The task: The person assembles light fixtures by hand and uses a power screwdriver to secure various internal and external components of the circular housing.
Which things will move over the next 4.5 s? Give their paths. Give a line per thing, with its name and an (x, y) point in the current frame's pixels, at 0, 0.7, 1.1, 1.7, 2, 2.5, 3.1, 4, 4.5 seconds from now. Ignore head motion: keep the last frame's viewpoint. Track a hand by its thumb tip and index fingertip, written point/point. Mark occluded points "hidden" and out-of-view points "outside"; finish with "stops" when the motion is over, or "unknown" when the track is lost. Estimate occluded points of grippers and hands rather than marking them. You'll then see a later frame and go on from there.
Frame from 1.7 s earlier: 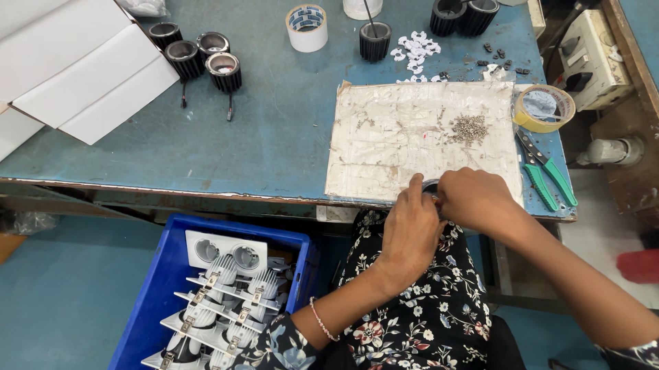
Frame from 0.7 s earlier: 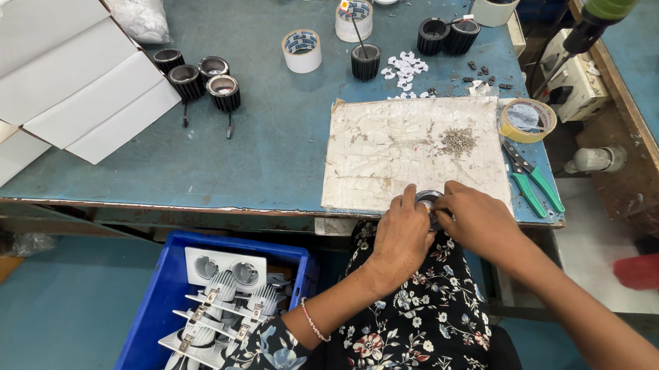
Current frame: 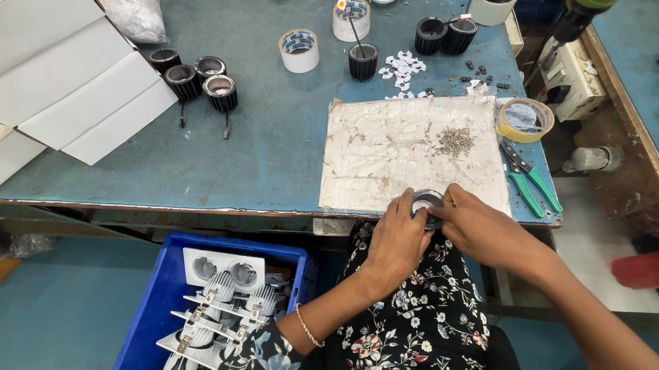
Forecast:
small white plastic LED holder: hidden hidden hidden hidden hidden hidden (420, 96) (452, 189) (454, 189)
left hand: (428, 234)/(421, 209) (425, 236)/(418, 213) (428, 237)/(420, 212) (424, 234)/(415, 208) (421, 236)/(413, 212) (426, 234)/(417, 209) (423, 237)/(419, 189) stops
right hand: (445, 225)/(429, 207) (452, 231)/(429, 217) (456, 230)/(435, 217) (457, 229)/(432, 212) (458, 232)/(428, 215) (459, 221)/(433, 209) (419, 97)/(418, 91) (454, 178)/(449, 174) (450, 201)/(464, 186)

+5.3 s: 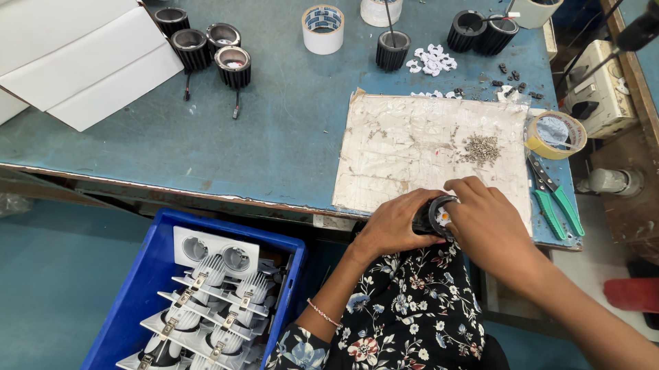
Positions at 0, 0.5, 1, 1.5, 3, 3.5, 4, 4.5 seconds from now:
black round finned light housing: (437, 216) (435, 217) (436, 215) (451, 215) (447, 219) (464, 255) (453, 216) (448, 224)
small white plastic LED holder: (450, 197) (445, 206) (441, 214) (448, 219) (447, 219) (476, 259) (461, 219) (456, 224)
left hand: (444, 243)/(441, 194) (444, 243)/(440, 194) (442, 243)/(436, 194) (445, 242)/(446, 205) (445, 244)/(444, 212) (467, 291)/(477, 248) (461, 251)/(452, 215) (458, 260)/(448, 225)
right hand: (455, 226)/(445, 205) (455, 225)/(441, 209) (453, 225)/(448, 217) (489, 189)/(488, 186) (473, 225)/(468, 221) (464, 264)/(461, 247) (459, 242)/(467, 222) (451, 247)/(448, 241)

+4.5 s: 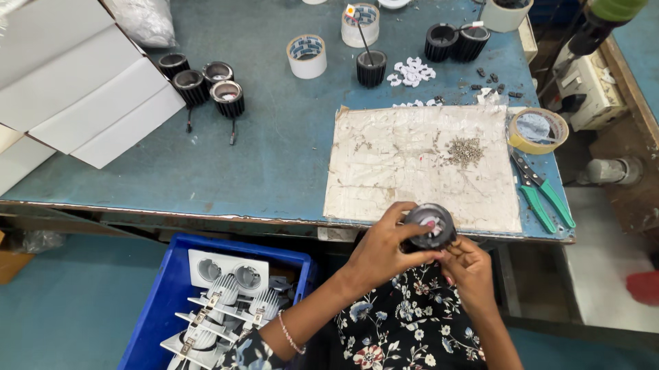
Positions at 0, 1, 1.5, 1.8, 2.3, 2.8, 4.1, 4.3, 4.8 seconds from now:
left hand: (436, 261)/(426, 228) (422, 258)/(419, 234) (421, 256)/(422, 228) stops
right hand: (438, 250)/(435, 245) (456, 246)/(432, 235) (478, 204)/(464, 194) (461, 200)/(454, 198) stops

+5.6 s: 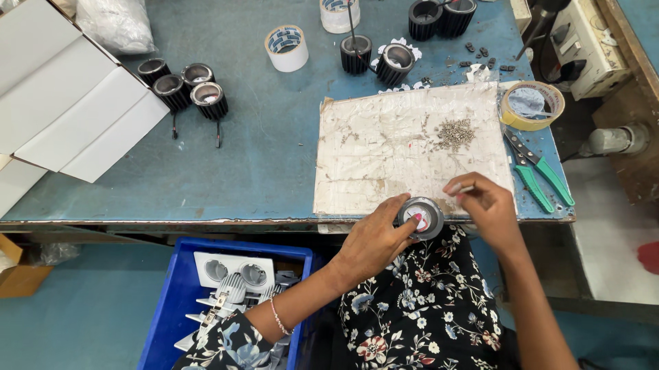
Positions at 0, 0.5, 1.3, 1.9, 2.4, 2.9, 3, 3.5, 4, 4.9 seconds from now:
tiny metal screw: hidden hidden hidden (358, 131) (406, 106) (506, 82) (511, 78) (522, 79) (530, 53) (499, 77)
green and black power screwdriver: (551, 6) (551, 6) (551, 6) (551, 6) (551, 6) (551, 6) (551, 6) (551, 6) (551, 6) outside
right hand: (457, 198)/(449, 192) (447, 227)/(436, 214) (407, 150)/(399, 145) (357, 134)/(362, 131) (413, 110)/(408, 106) (512, 84)/(509, 80) (521, 82)/(514, 76) (531, 77)/(529, 75) (529, 57)/(538, 55) (513, 64)/(522, 65)

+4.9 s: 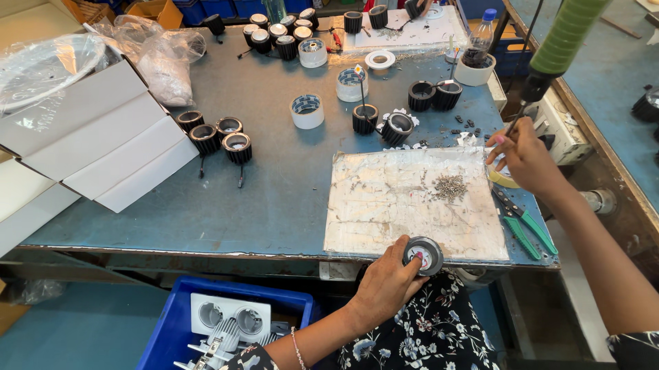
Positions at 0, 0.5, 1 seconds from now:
tiny metal screw: (488, 145) (472, 147) hidden
green and black power screwdriver: (557, 49) (536, 54) (542, 58)
right hand: (498, 136)/(506, 137) (480, 141)/(486, 141) (502, 140)/(528, 89)

